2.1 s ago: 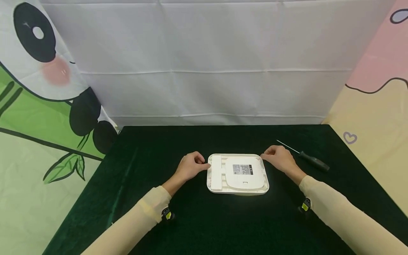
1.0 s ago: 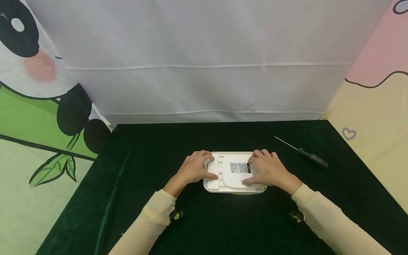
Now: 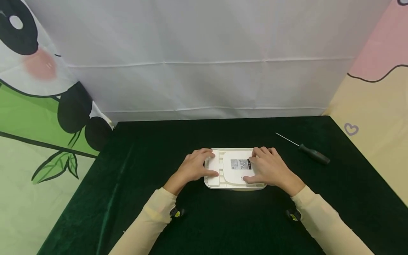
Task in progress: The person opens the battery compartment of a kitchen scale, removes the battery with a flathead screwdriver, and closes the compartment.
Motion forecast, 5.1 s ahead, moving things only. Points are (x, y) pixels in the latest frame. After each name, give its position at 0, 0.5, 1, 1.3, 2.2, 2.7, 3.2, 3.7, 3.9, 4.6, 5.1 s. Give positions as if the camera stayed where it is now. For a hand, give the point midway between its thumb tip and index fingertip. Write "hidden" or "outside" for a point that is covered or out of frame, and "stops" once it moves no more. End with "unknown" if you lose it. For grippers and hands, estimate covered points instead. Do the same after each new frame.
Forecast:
small white battery cover: (242, 176) (241, 175) (240, 175) (241, 175) (243, 173) (242, 173) (242, 173) (242, 167) stops

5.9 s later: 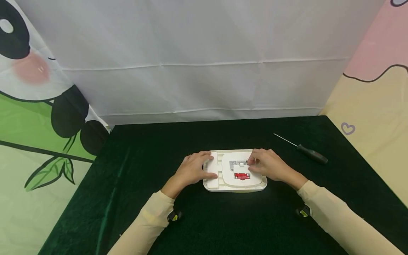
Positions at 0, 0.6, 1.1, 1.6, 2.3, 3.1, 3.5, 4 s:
small white battery cover: (241, 168) (243, 170) (253, 164) (273, 161) (288, 165) stops
right hand: (242, 166) (245, 169) (254, 167) (276, 162) (290, 167) (290, 170) (297, 148) (294, 149)

